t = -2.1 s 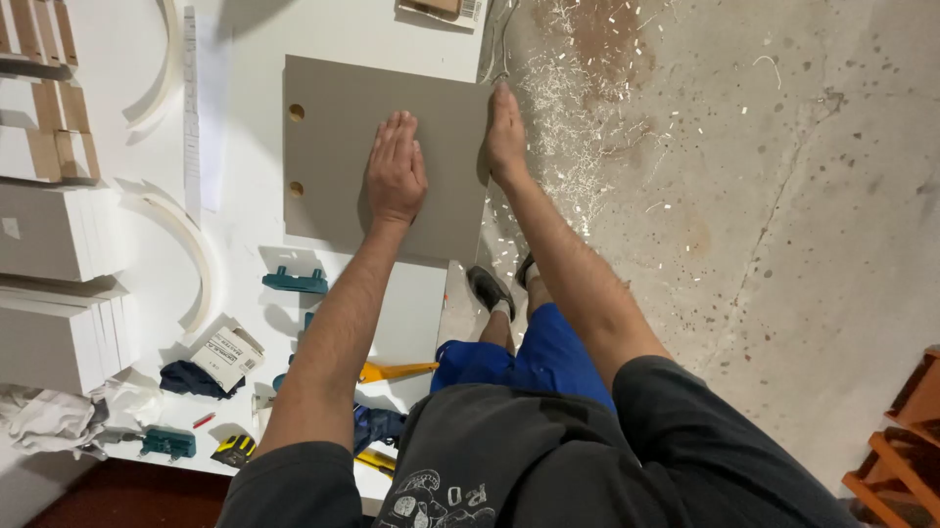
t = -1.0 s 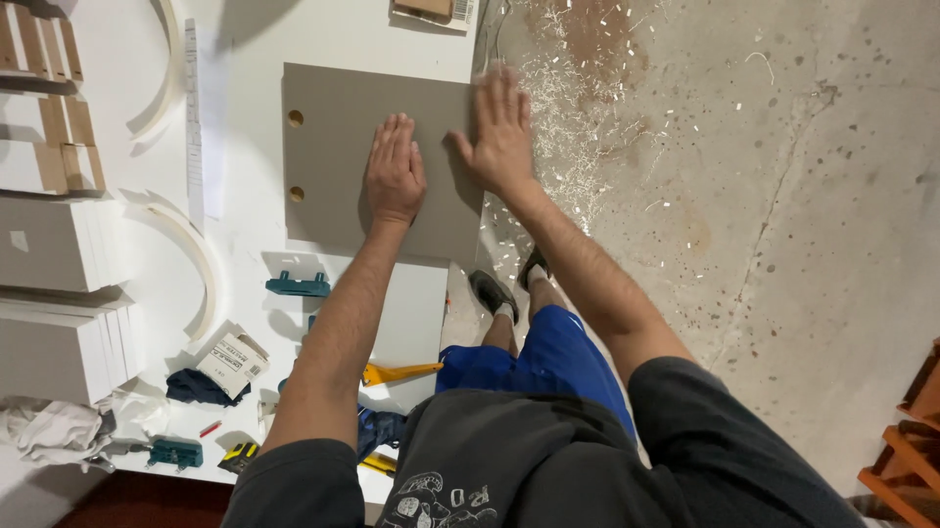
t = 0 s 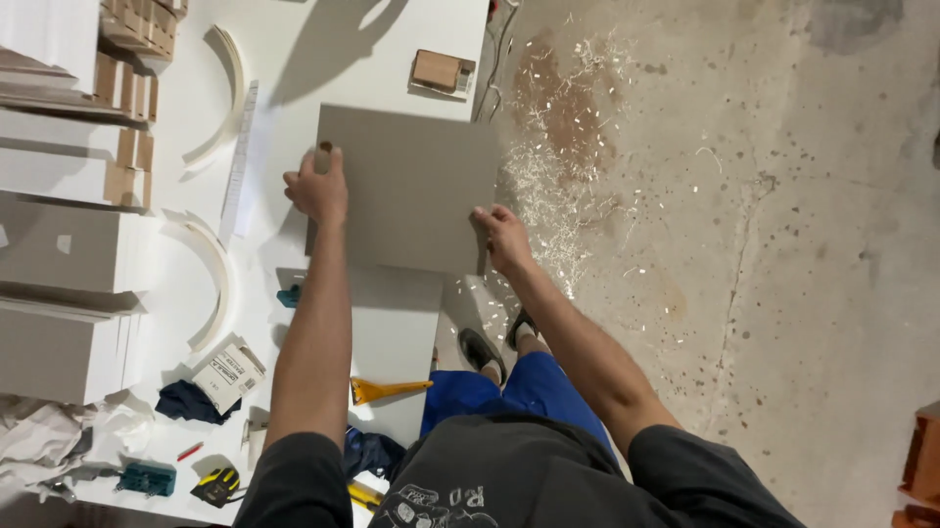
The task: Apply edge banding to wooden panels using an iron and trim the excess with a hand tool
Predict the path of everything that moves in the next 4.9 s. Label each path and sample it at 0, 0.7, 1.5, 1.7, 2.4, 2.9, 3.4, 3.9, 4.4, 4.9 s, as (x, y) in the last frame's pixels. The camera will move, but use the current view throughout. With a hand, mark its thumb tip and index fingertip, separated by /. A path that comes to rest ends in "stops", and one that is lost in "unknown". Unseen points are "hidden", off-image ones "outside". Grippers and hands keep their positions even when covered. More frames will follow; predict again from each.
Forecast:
grey-brown wooden panel: (407, 191) (453, 174) (403, 196) (410, 191) (399, 205) (407, 194) (406, 187) (407, 180) stops
teal edge trimmer: (289, 296) (289, 296) (289, 296) (289, 296) (432, 298) (514, 282) (487, 278) (489, 270) (497, 158) (554, 98)
left hand: (339, 152)/(314, 158) (343, 207)/(325, 157) (373, 197)/(340, 180) (407, 285)/(395, 274) (435, 306)/(441, 287) (471, 181)/(453, 146) stops
right hand: (473, 211)/(484, 217) (579, 206)/(555, 162) (474, 212)/(475, 198) (477, 197)/(493, 200) (423, 315)/(431, 269) (517, 268)/(516, 262) (489, 266)/(488, 258) (488, 259)/(491, 254) (489, 150)/(492, 152) (554, 91)/(560, 88)

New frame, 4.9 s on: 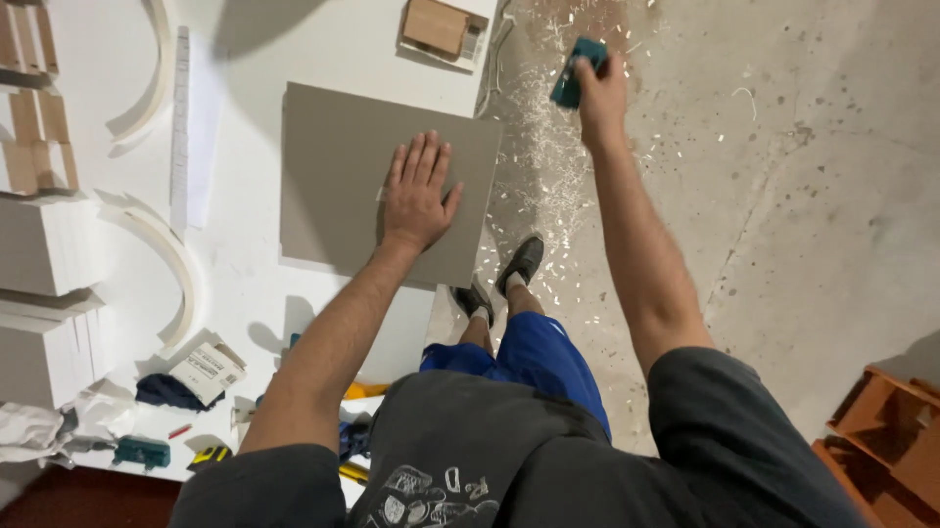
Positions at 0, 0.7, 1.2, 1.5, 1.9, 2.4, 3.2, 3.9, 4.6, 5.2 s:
teal edge trimmer: (579, 73) (376, 354) (372, 353) stops
brown sanding block: (441, 31) (441, 31) (423, 28) (456, 88) (482, 281) (482, 232) (476, 263) (477, 228) (467, 251) (485, 152)
right hand: (580, 60)/(588, 51) (359, 369)/(355, 334) (417, 72)/(429, 33) (451, 106)/(456, 93) (479, 295)/(485, 276) (482, 244)/(491, 220) (486, 256)/(484, 245) (487, 229)/(482, 207) (471, 265)/(468, 249) (496, 172)/(490, 166)

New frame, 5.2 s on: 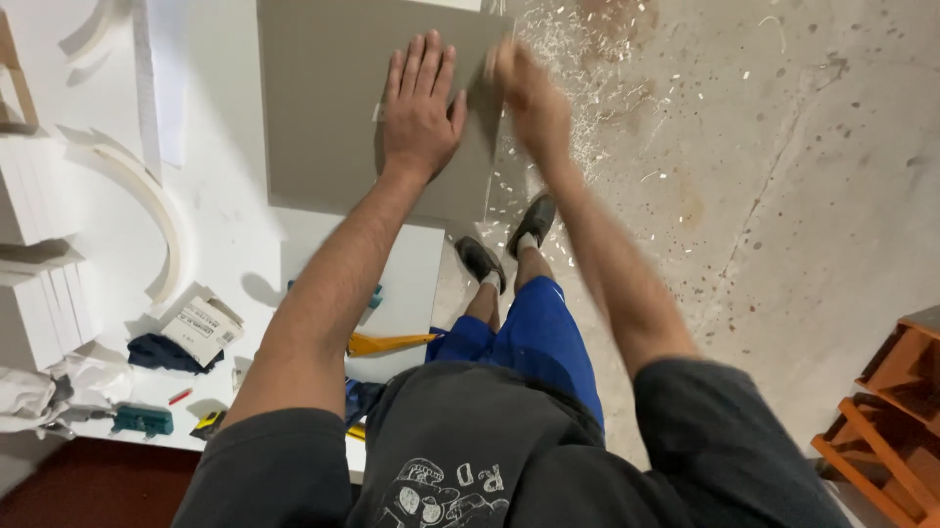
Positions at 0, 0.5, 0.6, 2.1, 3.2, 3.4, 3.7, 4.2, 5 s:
grey-brown wooden panel: (383, 107) (383, 109) (385, 101) (376, 102) (372, 123) (372, 131) (370, 120) (376, 101) (372, 158)
brown sanding block: (496, 62) (489, 116) (490, 109) (492, 26) (390, 312) (400, 308) (404, 292) stops
left hand: (464, 93)/(452, 47) (462, 90)/(451, 46) (462, 90)/(451, 46) (455, 90)/(449, 45) (449, 94)/(445, 54) (451, 94)/(448, 54) (449, 94)/(448, 58) (448, 96)/(447, 58) (547, 219)/(536, 199)
right hand: (510, 87)/(502, 80) (490, 136)/(489, 127) (493, 146)/(489, 124) (513, 48)/(520, 32) (372, 304)/(376, 301) (385, 296)/(377, 284) (421, 280)/(405, 253) (505, 151)/(480, 126) (576, 194)/(532, 203)

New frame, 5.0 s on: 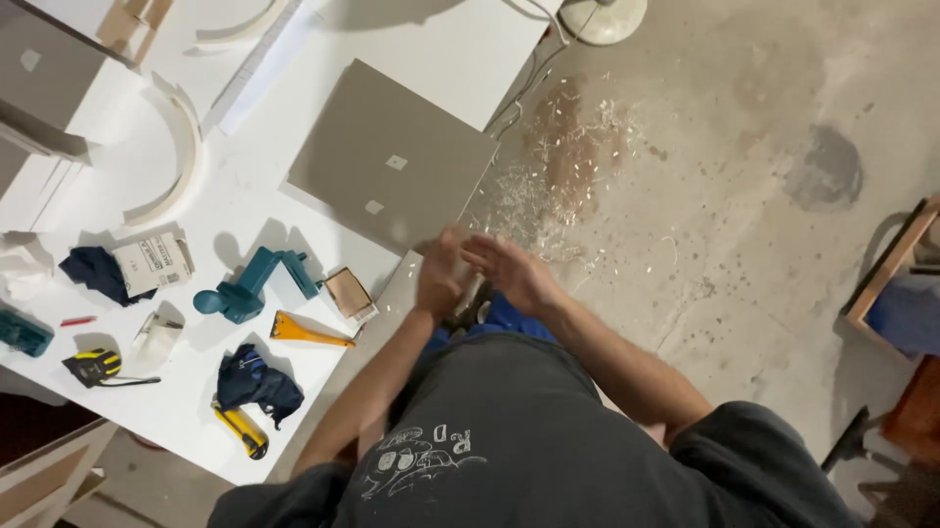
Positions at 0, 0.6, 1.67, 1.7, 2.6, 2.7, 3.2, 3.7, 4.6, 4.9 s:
grey-brown wooden panel: (391, 160) (393, 157) (361, 74) (363, 75) (348, 60) (343, 60) (346, 68) (360, 49) stops
white edge banding strip: hidden hidden hidden hidden hidden hidden (179, 132) (213, 172) (225, 157) outside
left hand: (480, 263)/(477, 249) (408, 244)/(419, 255) (376, 168)/(359, 184) (376, 169)/(358, 185) (192, 162)/(192, 163) (200, 166)/(202, 170) (177, 131)/(170, 138) (273, 175)/(259, 176) (271, 157)/(280, 158) (333, 11)/(344, 15)
right hand: (504, 232)/(475, 233) (452, 115)/(456, 93) (386, 20)/(370, 0) (385, 20)/(370, 1) (376, 12)/outside (375, 13)/outside (376, 13)/outside (367, 127)/(283, 77) outside outside

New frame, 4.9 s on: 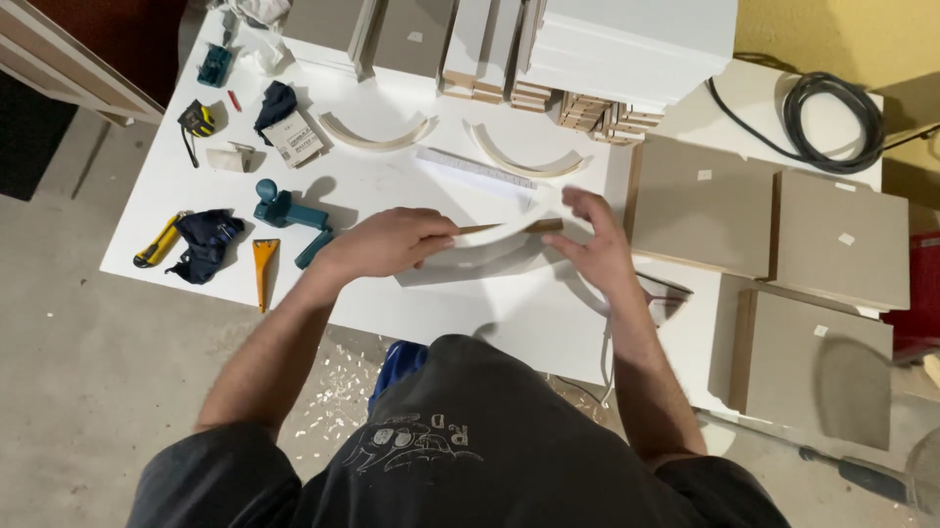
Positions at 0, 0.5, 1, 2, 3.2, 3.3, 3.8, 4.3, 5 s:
white edge banding strip: (499, 232) (480, 225) (474, 243) (473, 253) (471, 238) (469, 239) (462, 246) (479, 239) (479, 261)
folded printed paper sheet: (476, 173) (476, 173) (476, 173) (476, 173) (476, 173) (476, 173) (485, 178) (507, 206) (490, 239)
left hand: (445, 238)/(455, 243) (424, 229)/(423, 214) (405, 247)/(409, 226) (390, 260)/(387, 254) (389, 232)/(384, 231) (390, 213)/(384, 219) (447, 166)/(445, 166) (438, 199)/(452, 185) (430, 244)/(438, 235)
right hand: (544, 239)/(564, 198) (547, 213)/(546, 198) (547, 217)/(545, 209) (559, 238)/(557, 236) (564, 234)/(565, 231) (564, 235)/(565, 231) (557, 236)/(559, 235) (560, 232)/(562, 229) (565, 226)/(566, 222)

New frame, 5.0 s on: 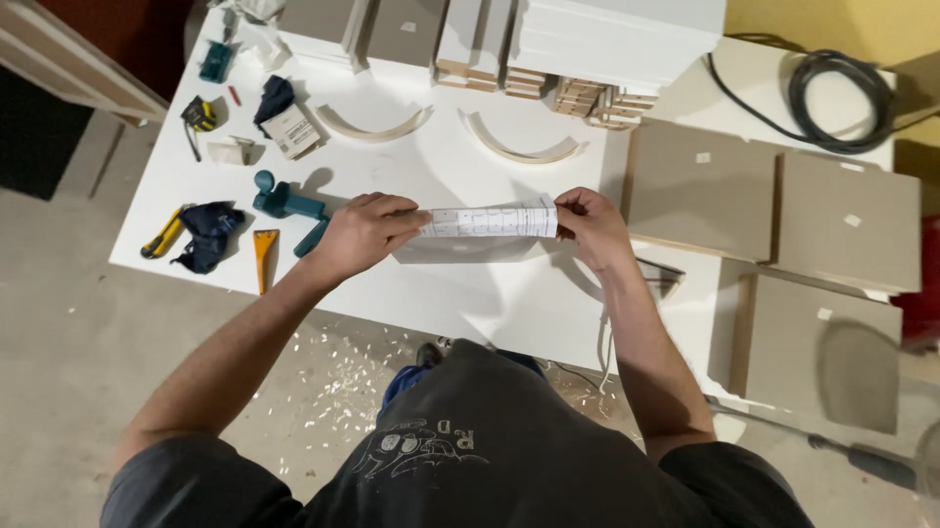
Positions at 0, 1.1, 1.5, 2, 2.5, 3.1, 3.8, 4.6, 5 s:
grey-brown wooden panel: (467, 246) (436, 245) (455, 243) (475, 246) (468, 237) (464, 240) (458, 239) (434, 239) (428, 241)
folded printed paper sheet: (477, 221) (446, 222) (446, 224) (461, 223) (458, 216) (458, 219) (452, 218) (440, 220) (434, 223)
purple and white clothes iron: (649, 280) (649, 280) (649, 280) (649, 280) (649, 280) (627, 249) (576, 219) (537, 215) (511, 216)
left hand: (417, 227)/(425, 218) (402, 234)/(413, 229) (487, 232)/(494, 226) (493, 232)/(498, 227) (493, 225)/(495, 222) (494, 227)/(497, 224) (489, 228)/(487, 224) (379, 227)/(359, 198) (379, 212)/(373, 201)
right hand: (553, 208)/(555, 204) (520, 233)/(518, 224) (524, 228)/(526, 216) (553, 209)/(563, 207) (603, 338)/(634, 330) (630, 268)/(662, 260) (566, 203)/(606, 194) (518, 205)/(560, 191) (491, 204)/(536, 189)

